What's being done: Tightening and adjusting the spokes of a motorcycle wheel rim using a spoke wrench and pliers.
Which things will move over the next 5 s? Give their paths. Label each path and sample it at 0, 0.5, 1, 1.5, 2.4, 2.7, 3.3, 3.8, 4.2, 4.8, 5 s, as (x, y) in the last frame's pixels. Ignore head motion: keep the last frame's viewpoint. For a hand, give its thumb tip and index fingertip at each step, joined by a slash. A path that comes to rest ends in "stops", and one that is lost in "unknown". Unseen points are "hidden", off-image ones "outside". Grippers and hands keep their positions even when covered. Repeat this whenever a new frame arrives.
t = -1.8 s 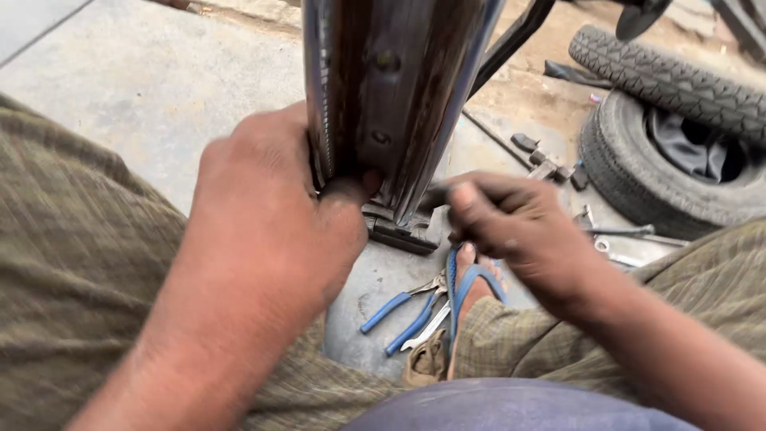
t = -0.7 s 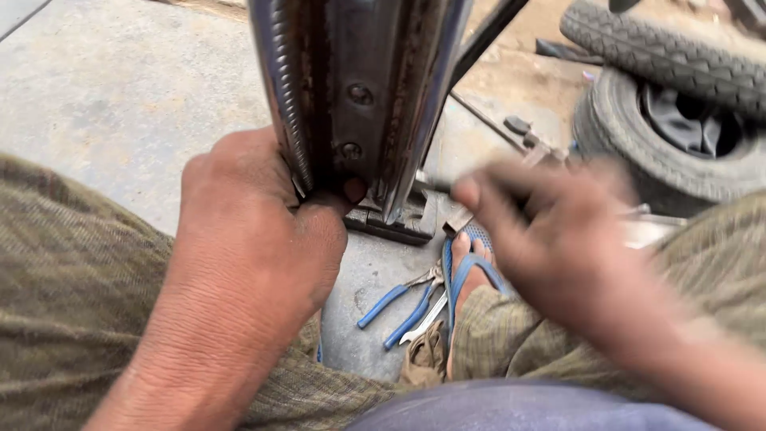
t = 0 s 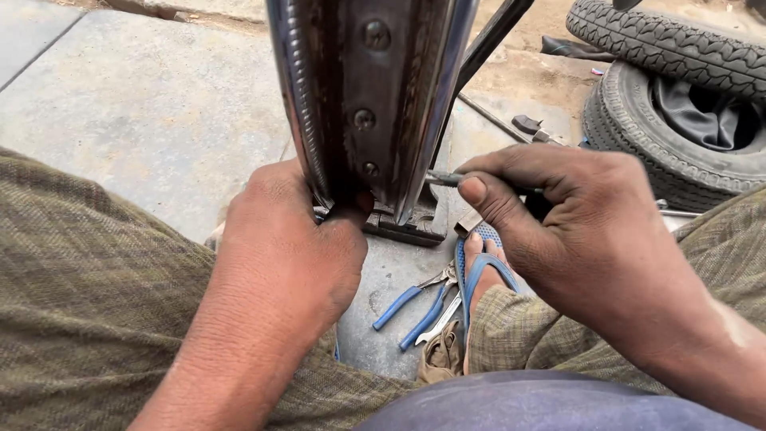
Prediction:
chrome motorcycle wheel rim: (367, 105) (361, 114) (379, 114) (365, 99) (362, 119) (362, 121) (353, 92) (365, 96) (372, 98) stops
dark-handled spoke wrench: (467, 181) (454, 168) (514, 175) (504, 137) (430, 178) (430, 184) (450, 174) (446, 150) (485, 125) (452, 183) (468, 161)
left hand: (346, 219)/(357, 209) (350, 192)/(351, 188) (344, 185)/(351, 167) (348, 223)/(354, 186) (354, 179)/(349, 172) (352, 172)/(356, 160) (341, 207)/(353, 165) (351, 192)/(365, 165) (356, 188)/(361, 170) (354, 196)/(361, 185) (356, 183)/(364, 152)
right hand: (471, 192)/(468, 187) (446, 180)/(465, 169) (449, 170)/(483, 169) (522, 133)/(521, 138) (439, 185)/(438, 194) (444, 181)/(440, 205) (463, 169)/(473, 187) (456, 146)/(480, 165) (464, 159)/(458, 135) (446, 199)/(449, 209) (487, 174)/(488, 178)

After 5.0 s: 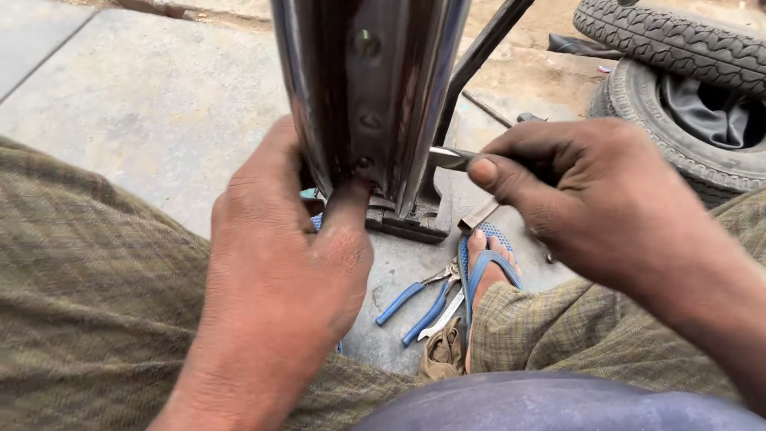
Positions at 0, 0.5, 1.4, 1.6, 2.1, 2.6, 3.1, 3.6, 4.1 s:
chrome motorcycle wheel rim: (367, 102) (366, 105) (387, 118) (394, 104) (358, 100) (377, 103) (394, 105) (371, 103) (380, 110)
dark-handled spoke wrench: (467, 160) (469, 131) (518, 175) (516, 195) (496, 151) (500, 167) (457, 184) (472, 179) (474, 179)
left hand: (353, 184)/(361, 153) (351, 193)/(356, 163) (342, 208)/(359, 179) (340, 222)/(363, 171) (352, 204)/(365, 146) (359, 209)/(363, 178) (374, 198)/(376, 176) (366, 201)/(366, 178) (359, 201)/(361, 177)
right hand: (486, 173)/(488, 177) (458, 149)/(470, 133) (452, 171)/(449, 143) (447, 177)/(468, 164) (493, 157)/(496, 145) (466, 179)/(476, 170) (460, 190)/(466, 195) (486, 185)/(489, 189) (488, 187)/(486, 186)

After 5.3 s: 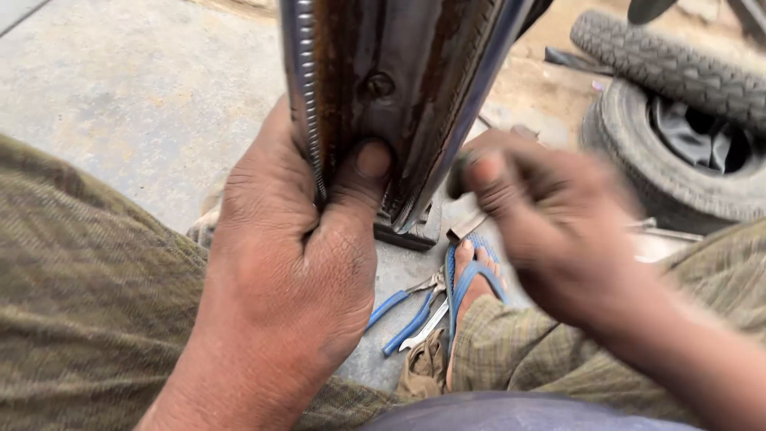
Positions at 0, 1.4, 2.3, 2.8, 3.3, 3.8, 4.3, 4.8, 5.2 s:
chrome motorcycle wheel rim: (385, 105) (363, 98) (361, 95) (358, 103) (363, 64) (358, 98) (374, 121) (366, 115) (363, 93)
dark-handled spoke wrench: (457, 177) (438, 178) (457, 182) (431, 190) (447, 185) (433, 187) (501, 169) (439, 176) (452, 183)
left hand: (384, 143)/(390, 110) (350, 185)/(340, 131) (362, 188)/(350, 151) (336, 195)/(341, 151) (338, 183)/(326, 138) (352, 208)/(354, 174) (357, 202)/(370, 174) (358, 204)/(357, 170) (346, 213)/(351, 197)
right hand: (477, 163)/(476, 210) (457, 169)/(483, 196) (472, 179)/(486, 205) (442, 189)/(449, 218) (455, 182)/(456, 214) (439, 192)/(448, 202) (465, 177)/(478, 186) (450, 182)/(448, 192) (456, 178)/(472, 193)

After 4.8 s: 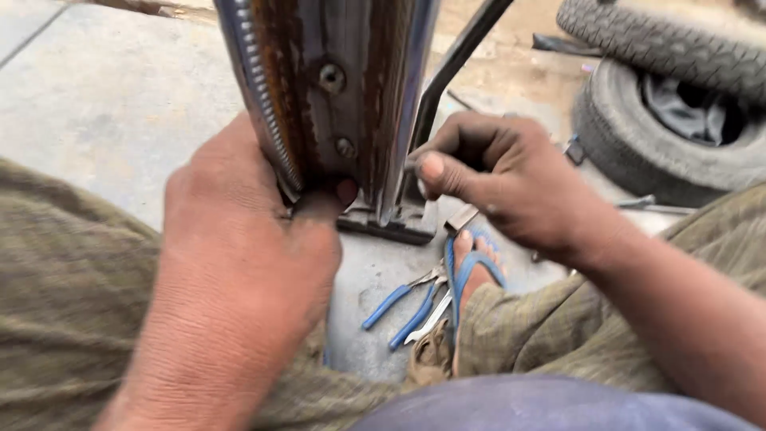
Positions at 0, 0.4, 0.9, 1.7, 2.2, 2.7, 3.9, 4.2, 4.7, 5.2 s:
chrome motorcycle wheel rim: (335, 103) (338, 84) (348, 92) (347, 110) (320, 89) (330, 92) (335, 97) (338, 96) (357, 102) (363, 95)
dark-handled spoke wrench: (414, 165) (430, 174) (440, 176) (456, 182) (461, 164) (439, 127) (454, 156) (445, 159) (435, 155) (431, 175)
left hand: (329, 192)/(328, 159) (322, 203)/(329, 188) (335, 201)/(338, 160) (322, 191)/(325, 194) (328, 199)/(331, 171) (316, 219)/(331, 195) (330, 177)/(351, 152) (330, 209)/(344, 192) (335, 192)/(349, 182) (328, 193)/(339, 184)
right hand: (423, 171)/(424, 182) (432, 169)/(451, 184) (459, 186)/(465, 196) (439, 185)/(452, 180) (450, 167)/(452, 163) (414, 140)/(433, 120) (460, 172)/(453, 173) (444, 166)/(454, 159) (421, 173)/(413, 153) (440, 175)/(452, 178)

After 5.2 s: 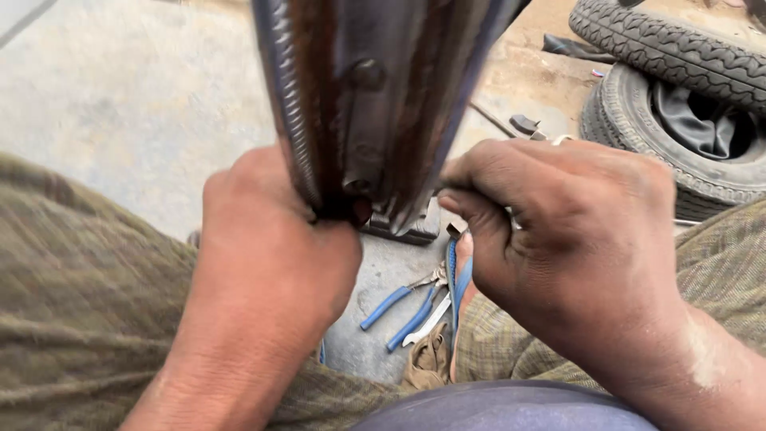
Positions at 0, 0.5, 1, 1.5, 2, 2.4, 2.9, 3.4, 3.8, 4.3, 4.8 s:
chrome motorcycle wheel rim: (369, 108) (347, 105) (375, 109) (360, 112) (357, 113) (356, 105) (339, 102) (373, 102) (371, 112) (372, 111) (354, 111)
dark-handled spoke wrench: (440, 187) (471, 168) (457, 169) (495, 190) (432, 183) (465, 185) (485, 181) (433, 193) (430, 205) (436, 204) (491, 192)
left hand: (335, 207)/(346, 198) (343, 228)/(348, 186) (355, 214)/(360, 192) (350, 216)/(356, 201) (338, 216)/(350, 217) (318, 226)/(344, 214) (335, 222)/(346, 209) (339, 205)/(349, 201) (345, 191)/(352, 189) (342, 200)/(366, 204) (333, 225)/(356, 220)
right hand: (449, 186)/(462, 189) (469, 169)/(471, 151) (457, 179)/(464, 163) (468, 198)/(425, 176) (440, 193)/(446, 185) (471, 194)/(469, 178) (506, 180)/(501, 164) (443, 203)/(456, 198) (441, 226)/(453, 213) (458, 226)/(448, 200) (488, 203)/(476, 188)

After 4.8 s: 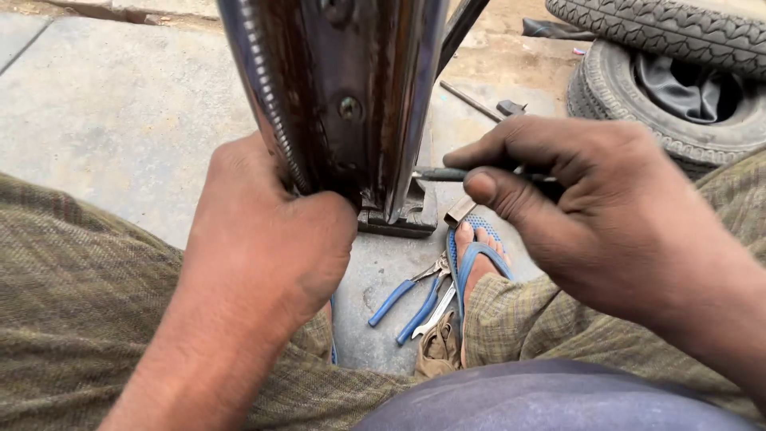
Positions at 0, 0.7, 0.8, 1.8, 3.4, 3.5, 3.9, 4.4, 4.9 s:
chrome motorcycle wheel rim: (343, 103) (350, 106) (358, 107) (318, 36) hidden (344, 74) (404, 75) stops
dark-handled spoke wrench: (479, 174) (449, 155) (447, 156) (421, 163) (572, 114) (523, 123) (500, 144) (488, 146) (476, 147)
left hand: (323, 214)/(346, 208) (337, 214)/(345, 202) (334, 213)/(343, 206) (337, 185)/(348, 158) unknown
right hand: (477, 184)/(465, 171) (440, 174)/(430, 165) (442, 176)/(410, 165) (453, 153)/(464, 144) (568, 89)/(552, 102) (511, 112)/(517, 122) (444, 124)/(451, 135) (417, 122)/(426, 140) (427, 137)/(428, 141)

